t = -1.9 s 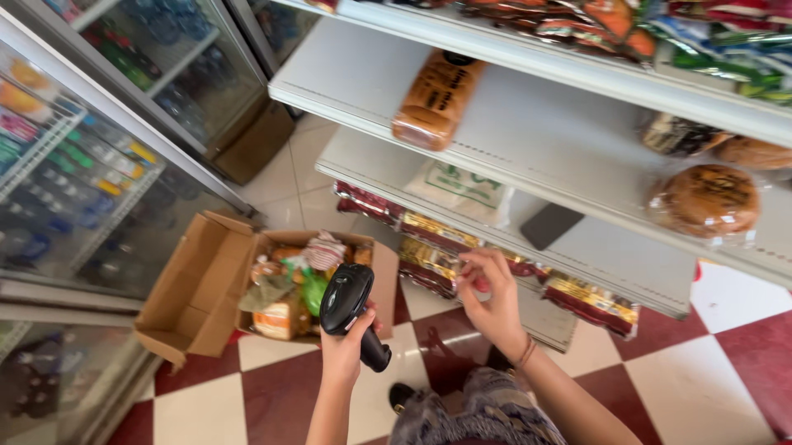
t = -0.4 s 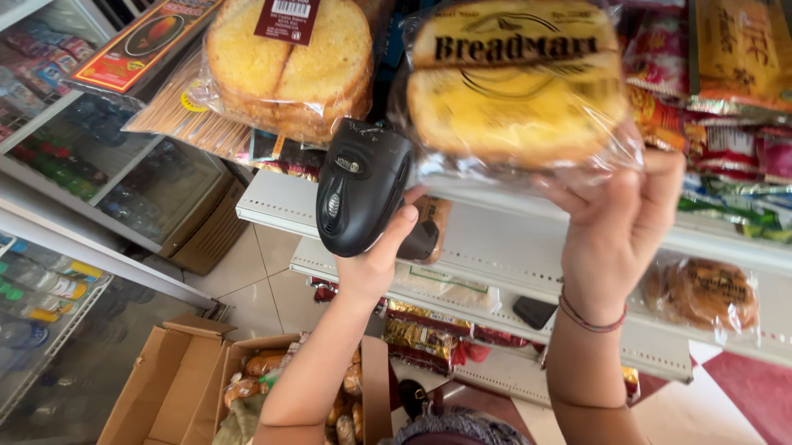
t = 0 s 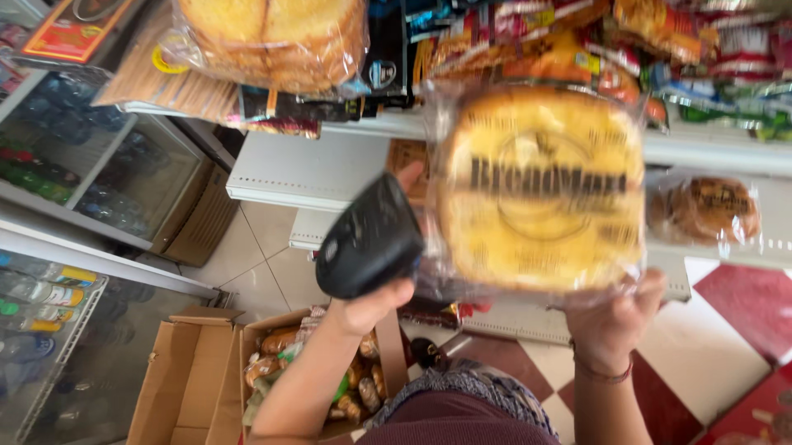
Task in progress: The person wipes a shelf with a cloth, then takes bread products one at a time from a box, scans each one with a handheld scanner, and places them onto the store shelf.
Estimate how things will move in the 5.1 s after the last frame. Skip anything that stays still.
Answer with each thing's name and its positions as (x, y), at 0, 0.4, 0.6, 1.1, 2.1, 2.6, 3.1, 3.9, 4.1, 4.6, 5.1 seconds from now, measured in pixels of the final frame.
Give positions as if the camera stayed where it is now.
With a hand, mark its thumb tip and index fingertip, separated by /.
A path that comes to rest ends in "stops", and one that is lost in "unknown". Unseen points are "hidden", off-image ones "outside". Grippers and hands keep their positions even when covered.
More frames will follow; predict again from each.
black handheld barcode scanner: (369, 237) (393, 283) (415, 296) (432, 257) (410, 238) (155, 220) (205, 191) (221, 443) outside (234, 367) (233, 261)
yellow BreadMart bread pack: (541, 192) (487, 287) (501, 284) (538, 236) (520, 175) stops
BM Bakery toast pack with maroon label: (272, 37) (272, 37) (272, 37) (272, 37) (272, 37) (272, 37) (252, 77) (320, 269) (321, 296) (296, 267) (277, 182)
left hand: (413, 283)/(405, 184) (409, 321)/(415, 278) (429, 333)/(429, 289) (454, 292)/(449, 253) (435, 259)/(382, 210) (232, 237)/(125, 185) (279, 240)/(168, 155) outside/(269, 396) outside/(270, 416) (263, 381)/(252, 334) (260, 267)/(247, 253)
right hand: (621, 294)/(624, 296) (559, 358)/(544, 348) (539, 317)/(545, 289) (562, 278)/(558, 251) (554, 205)/(602, 175) (419, 204)/(433, 128) (371, 179)/(351, 136) (378, 361)/(372, 295) (370, 385)/(364, 323) (336, 325)/(336, 286) (302, 233)/(307, 214)

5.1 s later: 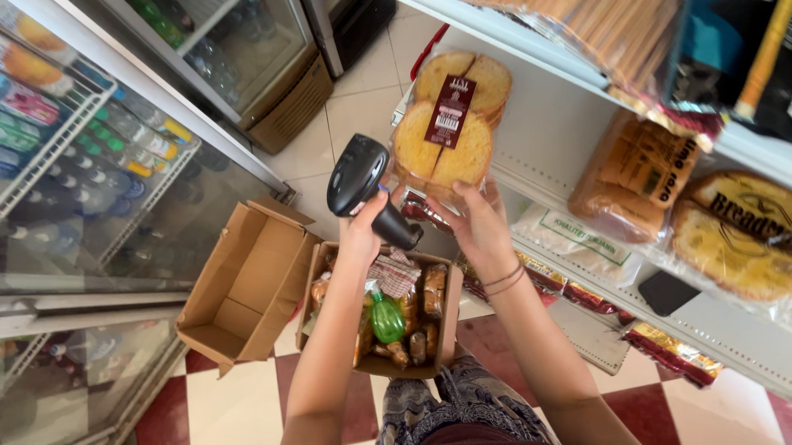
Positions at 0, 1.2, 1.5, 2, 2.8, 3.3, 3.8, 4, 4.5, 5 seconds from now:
black handheld barcode scanner: (359, 177) (365, 132) (354, 229) (336, 305) (343, 302) (339, 317) (375, 288) (386, 290) (487, 328) outside
BM Bakery toast pack with maroon label: (450, 117) (546, 98) stops
sliced bread loaf with orange label: (342, 327) (342, 327) (342, 327) (342, 327) (362, 296) (375, 307) (429, 319) (447, 339) (578, 404) outside
left hand: (384, 197)/(373, 175) (391, 144)/(384, 134) (371, 243)/(367, 235) (346, 318)/(343, 319) (354, 319)/(352, 309) (349, 338)/(349, 323) (374, 329)/(392, 294) (384, 335)/(407, 290) (481, 376)/(491, 347) outside
right hand: (456, 187)/(462, 166) (482, 136)/(473, 144) (465, 224)/(473, 229) (380, 316)/(392, 307) (374, 314)/(387, 301) (390, 334)/(400, 313) (420, 360)/(438, 332) (494, 390)/(493, 333) (553, 412)/(575, 364) outside/(755, 427)

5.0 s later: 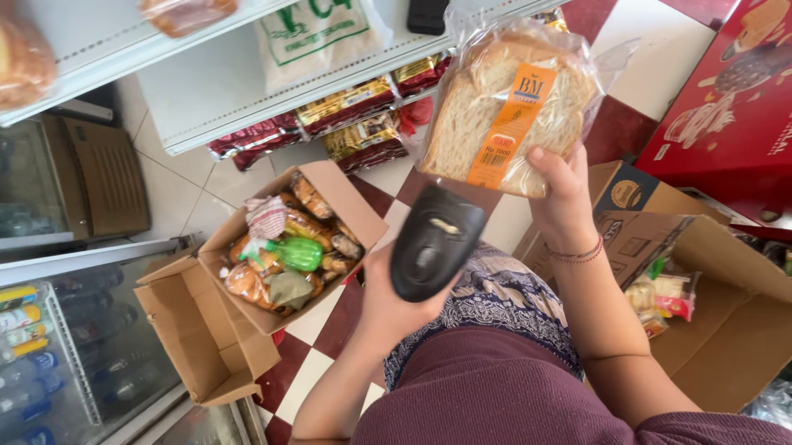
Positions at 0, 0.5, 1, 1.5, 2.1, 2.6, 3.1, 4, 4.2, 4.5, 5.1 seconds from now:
black handheld barcode scanner: (436, 244) (512, 221) (494, 217) (396, 170) (441, 37) (443, 3) (450, 10) (476, 17) (472, 7) (459, 53) (329, 240)
sliced bread loaf with orange label: (511, 114) (590, 79) (553, 86) (501, 120) outside outside outside outside outside outside outside
left hand: (456, 273)/(441, 250) (530, 248)/(516, 225) (519, 242)/(506, 220) (432, 203)/(419, 178) (485, 74)/(465, 48) (491, 26)/(464, 10) (495, 29)/(449, 2) (512, 28)/outside (507, 22)/outside (494, 65)/(439, 25) (356, 238)/(351, 235)
right hand: (536, 153)/(533, 103) (602, 125)/(608, 73) (574, 127)/(582, 76) (525, 154)/(523, 102) (586, 7)/outside outside outside outside outside outside (382, 165)/(370, 138)

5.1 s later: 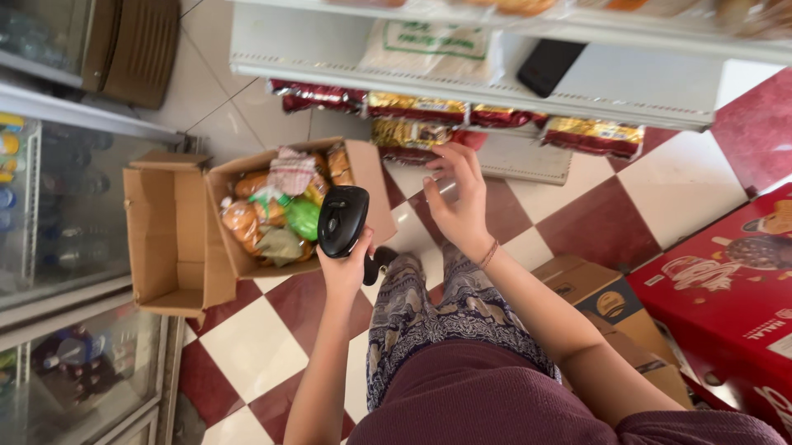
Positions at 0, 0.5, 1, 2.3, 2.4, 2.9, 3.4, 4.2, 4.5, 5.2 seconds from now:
black handheld barcode scanner: (343, 221) (271, 263) (288, 257) (278, 262) (271, 266) (267, 292) (300, 302) (480, 277) (554, 264) (660, 213)
chocolate-sprinkle bread pack: (350, 229) (350, 229) (359, 239) (337, 247) (334, 243) (352, 232) (343, 232) (501, 189) (557, 166) (709, 141)
left hand: (370, 231)/(365, 225) (289, 269)/(290, 273) (303, 262)/(304, 260) (287, 275)/(294, 254) (281, 278)/(291, 256) (277, 318)/(283, 268) (322, 331)/(322, 273) (487, 303)/(479, 281) (560, 291)/(552, 266) (675, 244)/(669, 222)
right hand: (432, 178)/(435, 149) (338, 245)/(331, 229) (325, 244)/(324, 233) (313, 272)/(303, 261) (310, 274)/(296, 260) (304, 242)/(309, 220) (345, 246)/(333, 210) (555, 205)/(528, 173) (641, 181)/(590, 150) (741, 180)/(765, 125)

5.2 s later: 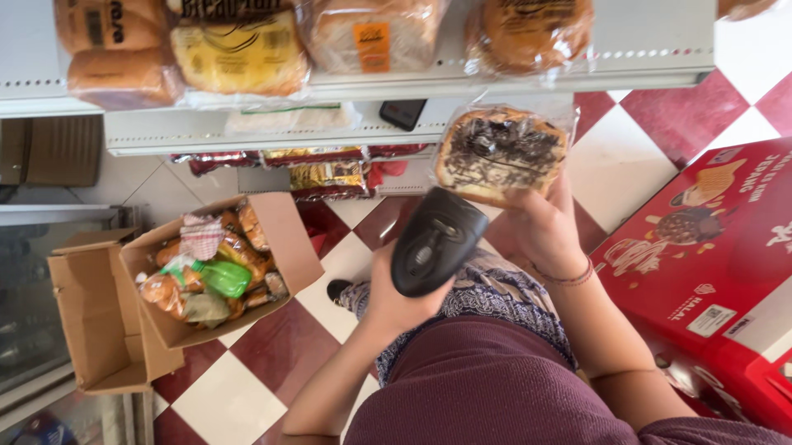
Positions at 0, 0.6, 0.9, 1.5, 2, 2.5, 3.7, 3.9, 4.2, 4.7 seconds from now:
black handheld barcode scanner: (437, 242) (447, 146) (467, 120) (484, 113) (459, 128) (370, 219) (238, 286) (235, 277) (240, 275) (241, 274)
chocolate-sprinkle bread pack: (504, 153) (682, 61) (662, 36) (640, 29) (637, 24) (637, 24) hidden hidden hidden hidden
red and white checkered cloth: (200, 236) (200, 236) (200, 236) (200, 236) (200, 236) (200, 236) (245, 236) (248, 243) stops
yellow BreadMart bread pack: (251, 226) (251, 226) (251, 226) (251, 226) (251, 226) (251, 226) (251, 226) (251, 226) (251, 226) (303, 218)
left hand: (454, 272)/(448, 250) (472, 173)/(460, 158) (493, 145)/(469, 110) (511, 134)/(471, 76) (485, 149)/(461, 117) (394, 236)/(386, 229) (254, 287)/(250, 280) (250, 280)/(248, 275) (252, 279)/(238, 278) (253, 278)/(239, 278)
right hand: (512, 193)/(523, 136) (696, 92)/(705, 76) (686, 63)/(703, 52) (663, 52)/(688, 46) (667, 61)/(700, 48) (457, 156)/(460, 137) (253, 246)/(262, 224) (257, 265)/(256, 252) (278, 260)/(274, 244) (299, 228)/(306, 227)

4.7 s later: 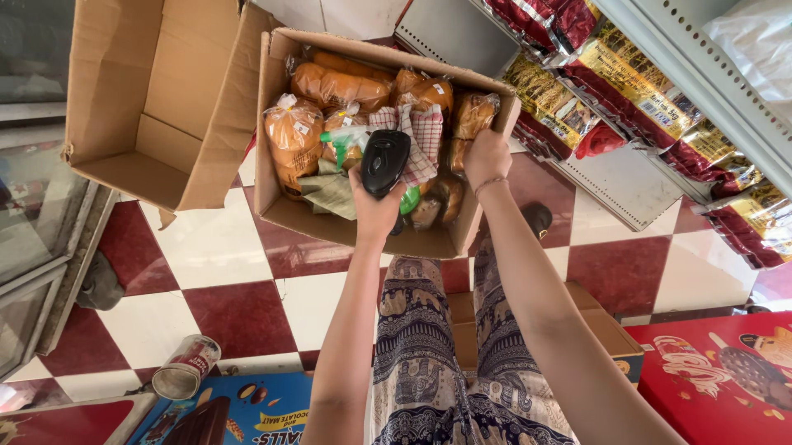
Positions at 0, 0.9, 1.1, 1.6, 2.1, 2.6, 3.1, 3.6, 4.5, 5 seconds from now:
black handheld barcode scanner: (384, 162) (382, 174) (400, 188) (488, 357) (605, 380) (732, 440) outside outside outside outside
yellow BreadMart bread pack: (471, 127) (488, 167) (506, 196) (591, 316) outside outside outside outside outside hidden
left hand: (401, 183)/(373, 163) (405, 199)/(377, 171) (426, 223)/(415, 190) (496, 434)/(544, 344) outside/(626, 342) outside/(748, 396) outside outside outside outside
right hand: (468, 142)/(477, 147) (535, 185)/(525, 187) (574, 207)/(568, 203) (677, 278)/(658, 268) outside outside outside outside outside outside

